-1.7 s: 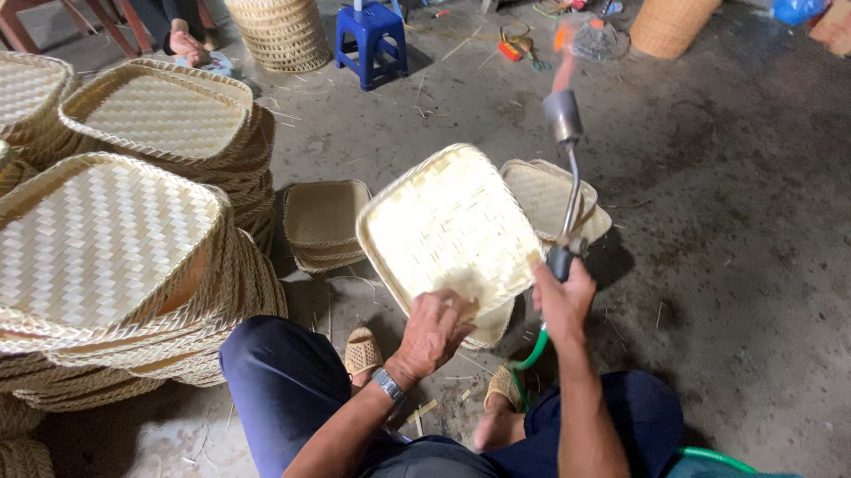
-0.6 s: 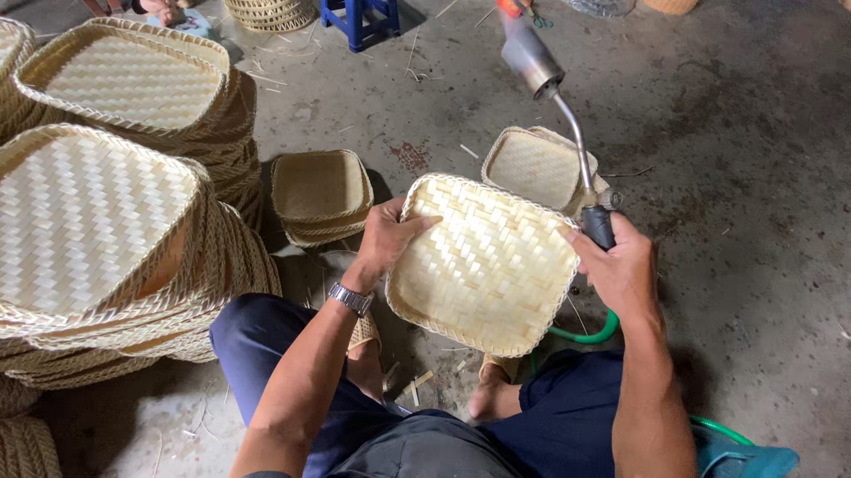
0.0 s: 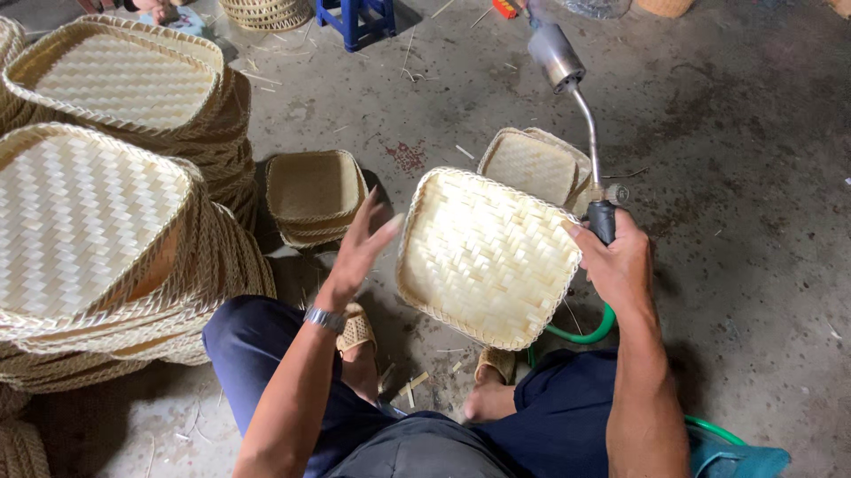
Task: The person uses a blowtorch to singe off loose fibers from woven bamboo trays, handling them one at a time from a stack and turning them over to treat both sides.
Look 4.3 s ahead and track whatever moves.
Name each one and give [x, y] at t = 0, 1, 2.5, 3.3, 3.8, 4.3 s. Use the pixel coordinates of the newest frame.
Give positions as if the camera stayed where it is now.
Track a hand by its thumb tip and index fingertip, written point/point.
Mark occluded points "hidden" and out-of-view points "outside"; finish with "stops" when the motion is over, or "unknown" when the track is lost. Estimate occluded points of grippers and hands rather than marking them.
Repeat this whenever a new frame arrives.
gas blowtorch with green hose: [592, 139] [475, 210] [483, 222] [489, 208] [457, 220] [475, 232]
woven bamboo tray: [489, 258] [419, 197] [367, 153] [368, 150] [380, 152] [386, 164]
left hand: [398, 233]/[378, 198] [363, 236]/[370, 231] [326, 216]/[329, 208] [323, 214]/[326, 206] [328, 215]/[324, 203] [331, 221]/[328, 211]
right hand: [571, 227]/[584, 231] [512, 264]/[519, 266] [511, 275]/[522, 282] [513, 261]/[525, 263] [496, 277]/[504, 285] [508, 285]/[518, 296]

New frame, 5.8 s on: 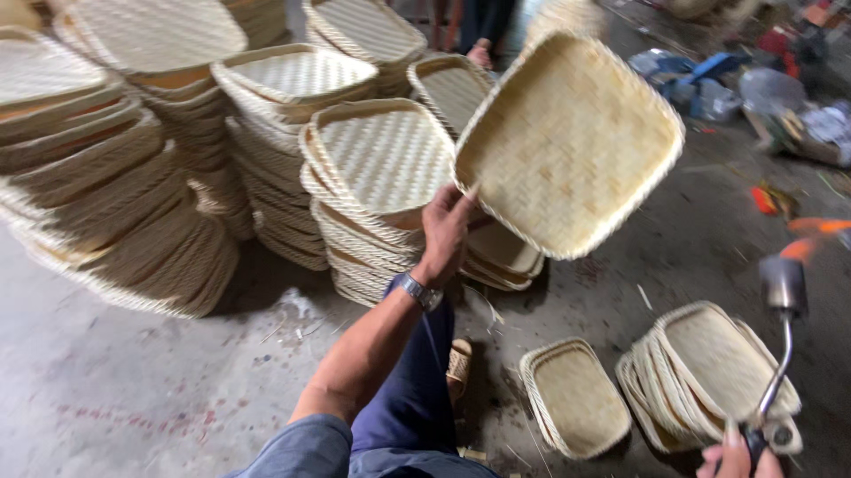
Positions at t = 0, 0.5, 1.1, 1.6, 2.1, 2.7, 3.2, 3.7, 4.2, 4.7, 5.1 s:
gas blowtorch with green hose: [782, 365] [770, 349] [756, 331] [771, 336] [745, 323] [756, 344] [753, 344] [734, 363] [681, 343] [706, 340] [701, 334]
woven bamboo tray: [569, 143] [199, 4] [38, 22] hidden hidden hidden hidden hidden hidden hidden hidden
woven bamboo tray: [578, 398] [578, 398] [578, 398] [578, 398] [577, 378] [570, 392] [571, 395] [589, 378] [616, 299] [624, 307] [615, 307]
left hand: [474, 190]/[476, 183] [167, 73]/[167, 77] [406, 237]/[389, 208] [542, 375]/[550, 352] [540, 368]/[534, 355] [541, 365]/[532, 353] [538, 377]/[531, 370] [542, 369]/[542, 369] [555, 306]/[561, 301] [567, 312]/[569, 303] [563, 310]/[564, 300]

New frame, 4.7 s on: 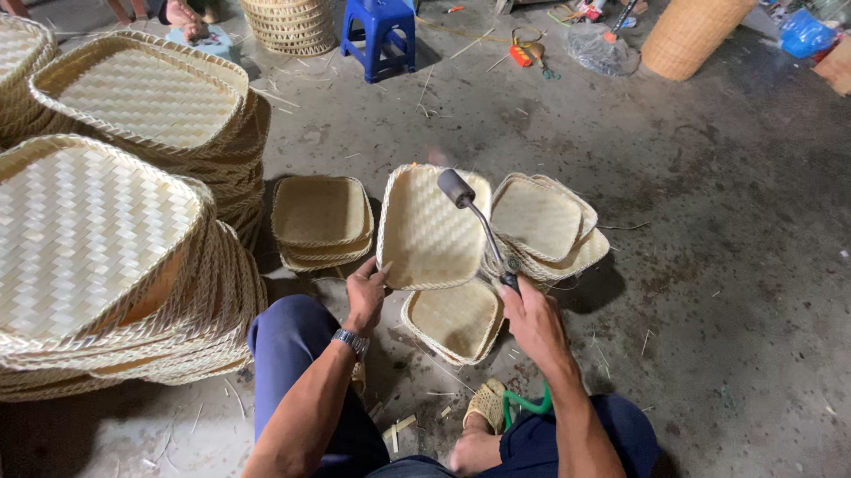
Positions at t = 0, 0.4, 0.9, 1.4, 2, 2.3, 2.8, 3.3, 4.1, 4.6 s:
gas blowtorch with green hose: [488, 232] [479, 233] [498, 234] [530, 236] [527, 232] [544, 250] [534, 280] [519, 306] [518, 253] [534, 259]
woven bamboo tray: [433, 227] [427, 231] [430, 230] [433, 228] [438, 228] [437, 225] [428, 219] [411, 206] [447, 237] [443, 234]
right hand: [505, 291]/[503, 297] [508, 288]/[508, 290] [521, 286]/[521, 296] [541, 283]/[542, 295] [538, 280]/[534, 293] [555, 297]/[560, 313] [548, 326]/[552, 340] [536, 359]/[537, 372] [529, 306]/[531, 325] [539, 315]/[535, 324]

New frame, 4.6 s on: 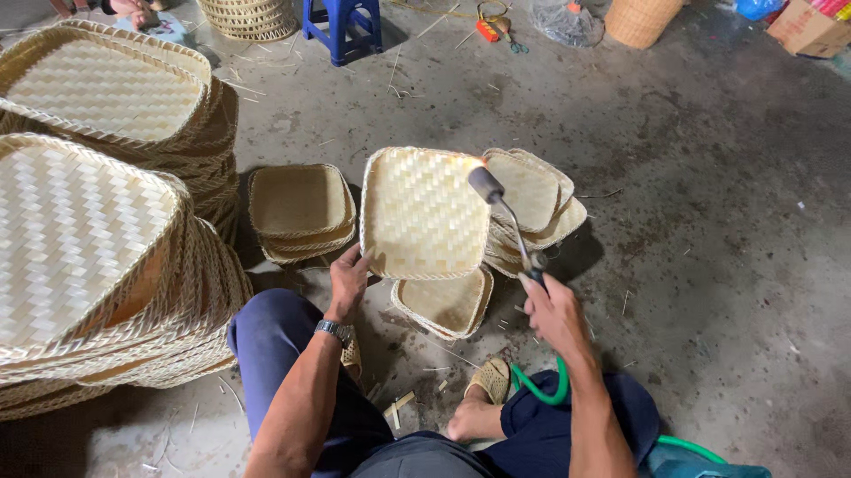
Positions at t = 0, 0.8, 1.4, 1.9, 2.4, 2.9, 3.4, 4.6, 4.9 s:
gas blowtorch with green hose: [516, 228] [571, 218] [550, 216] [541, 215] [464, 259] [485, 257] [501, 254] [510, 245] [509, 252]
woven bamboo tray: [424, 212] [451, 224] [469, 286] [453, 306] [406, 262] [403, 259] [404, 251] [396, 226] [388, 213]
left hand: [373, 249]/[374, 238] [394, 270]/[401, 266] [395, 258]/[386, 240] [396, 264]/[405, 259] [371, 251]/[370, 239] [361, 248]/[361, 235] [351, 245]/[354, 233] [333, 235]/[341, 229] [322, 228]/[329, 219]
right hand: [524, 283]/[520, 292] [523, 271]/[532, 290] [545, 283]/[551, 289] [540, 280]/[548, 288] [504, 315]/[513, 314] [511, 312]/[521, 313] [521, 305]/[531, 310] [529, 295]/[537, 297] [529, 302]/[537, 303]

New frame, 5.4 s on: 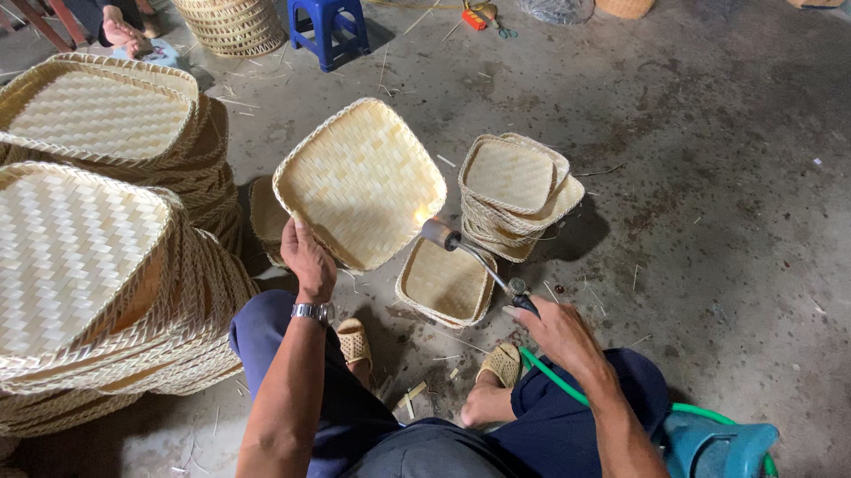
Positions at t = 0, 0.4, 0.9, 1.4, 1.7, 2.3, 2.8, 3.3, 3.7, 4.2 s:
gas blowtorch with green hose: [484, 264] [465, 263] [462, 281] [481, 234] [470, 288] [496, 270] [457, 217] [495, 273] [473, 223] [467, 188]
woven bamboo tray: [360, 185] [374, 185] [377, 191] [399, 203] [387, 189] [368, 189] [403, 220] [364, 194] [395, 226] [426, 269]
left hand: [297, 221]/[304, 209] [316, 219]/[324, 211] [320, 218]/[329, 212] [340, 221]/[345, 215] [328, 211]/[333, 205] [302, 203]/[307, 198] [339, 221]/[346, 217] [300, 205]/[305, 199] [330, 209]/[336, 201] [401, 227]/[413, 216]
right hand: [517, 307]/[528, 309] [488, 311]/[500, 314] [491, 321]/[501, 326] [505, 285]/[514, 293] [503, 332]/[496, 327] [525, 317]/[532, 327] [492, 272]/[499, 284] [518, 318]/[523, 335] [505, 278]/[513, 299] [478, 255]/[499, 254]

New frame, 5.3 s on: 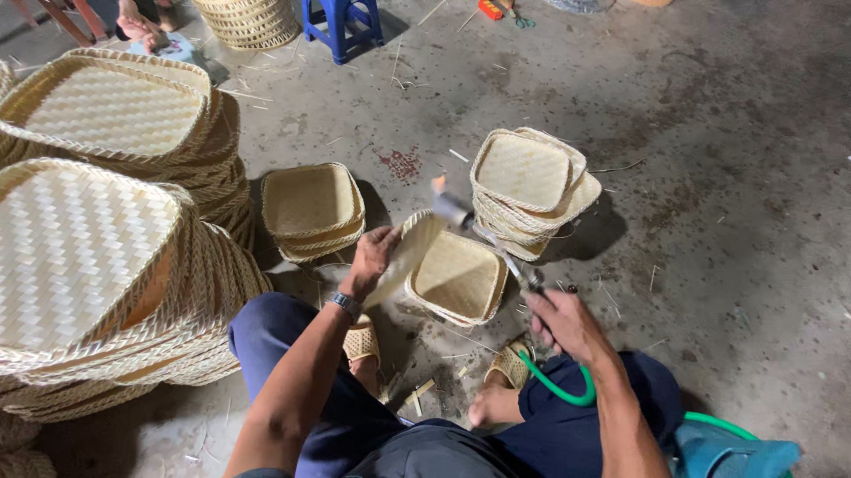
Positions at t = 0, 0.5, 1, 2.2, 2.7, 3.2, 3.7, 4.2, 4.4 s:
gas blowtorch with green hose: [497, 246] [490, 242] [490, 238] [449, 257] [453, 274] [461, 276] [477, 266] [507, 245] [518, 238]
woven bamboo tray: [403, 255] [383, 239] [374, 232] [387, 199] [356, 180] [331, 173] [335, 169] [345, 177] [343, 176]
left hand: [399, 229]/[405, 238] [359, 216]/[364, 228] [345, 219]/[350, 217] [330, 208]/[343, 198] [293, 204]/[306, 186] [288, 207]/[281, 185] [258, 207]/[269, 188] [258, 206]/[268, 187] [253, 202]/[266, 184]
right hand: [531, 292]/[536, 317] [518, 294]/[528, 320] [517, 288]/[530, 313] [492, 300]/[506, 319] [497, 316]/[514, 334] [506, 321]/[522, 340] [515, 309]/[524, 325] [541, 291]/[557, 318] [551, 290]/[566, 316]

